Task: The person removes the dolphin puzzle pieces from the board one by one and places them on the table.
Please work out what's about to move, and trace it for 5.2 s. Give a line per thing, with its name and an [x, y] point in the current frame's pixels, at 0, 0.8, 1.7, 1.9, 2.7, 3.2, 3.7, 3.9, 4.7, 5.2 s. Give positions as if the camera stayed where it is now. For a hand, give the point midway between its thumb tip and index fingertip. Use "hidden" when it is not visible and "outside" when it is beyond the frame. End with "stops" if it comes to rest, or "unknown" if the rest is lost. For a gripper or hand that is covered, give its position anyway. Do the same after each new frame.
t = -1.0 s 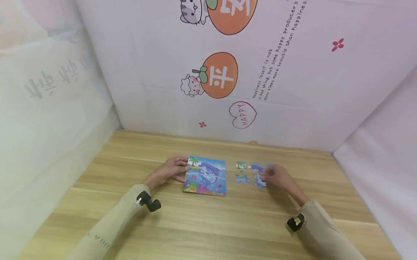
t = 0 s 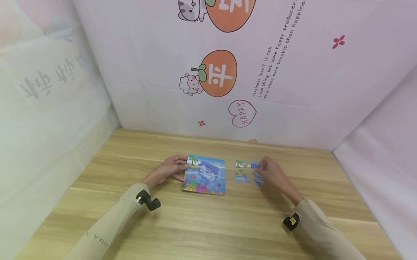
blue edge puzzle piece: [220, 175] [220, 175] [217, 175] [217, 174] [215, 174] [220, 170] [242, 170] [253, 171] [276, 183] [275, 182]
right hand: [261, 168] [225, 173] [217, 176] [217, 177] [217, 181] [224, 168] [249, 165] [259, 167] [285, 180] [285, 181]

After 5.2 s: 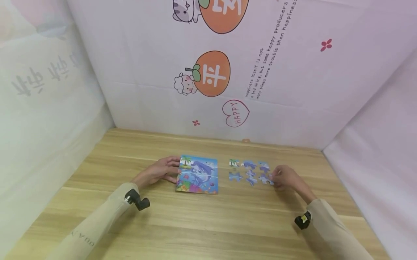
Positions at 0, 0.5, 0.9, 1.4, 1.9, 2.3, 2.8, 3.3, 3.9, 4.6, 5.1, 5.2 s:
corner puzzle piece with green and orange coral: [184, 184] [184, 184] [184, 184] [184, 184] [184, 184] [184, 184] [183, 185] [185, 183] [185, 181] [193, 180] [220, 183] [224, 183]
right hand: [276, 179] [277, 178] [275, 177] [263, 174] [236, 172] [207, 176] [189, 182] [190, 186] [192, 183] [202, 177] [227, 180] [231, 181]

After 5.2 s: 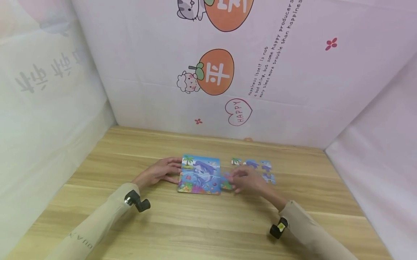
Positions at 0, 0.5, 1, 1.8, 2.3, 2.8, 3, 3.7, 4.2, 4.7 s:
corner puzzle piece with green and orange coral: [227, 182] [239, 186] stops
right hand: [234, 180] [245, 182] [247, 183] [246, 185] [235, 181] [211, 184] [204, 183] stops

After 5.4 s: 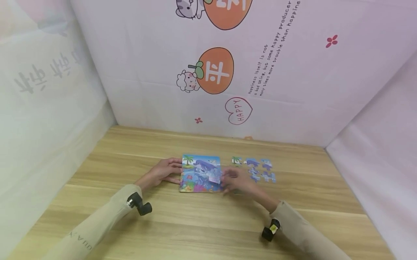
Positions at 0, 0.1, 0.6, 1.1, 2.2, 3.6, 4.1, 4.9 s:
puzzle piece with pink coral: [216, 177] [219, 177] [243, 178] [255, 186] [256, 190] stops
right hand: [224, 179] [229, 179] [252, 176] [266, 185] [268, 191] [214, 183] [216, 189] [216, 190]

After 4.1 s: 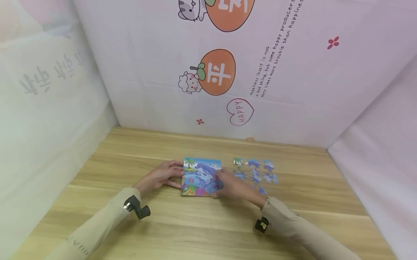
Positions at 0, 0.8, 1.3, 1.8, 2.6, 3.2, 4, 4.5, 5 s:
blue corner puzzle piece with small red fish: [216, 189] [215, 189] [216, 188] [220, 181] [265, 179] [278, 190] [276, 192] stops
right hand: [217, 190] [217, 191] [219, 188] [227, 179] [274, 179] [286, 188] [283, 190] [285, 188] [287, 177]

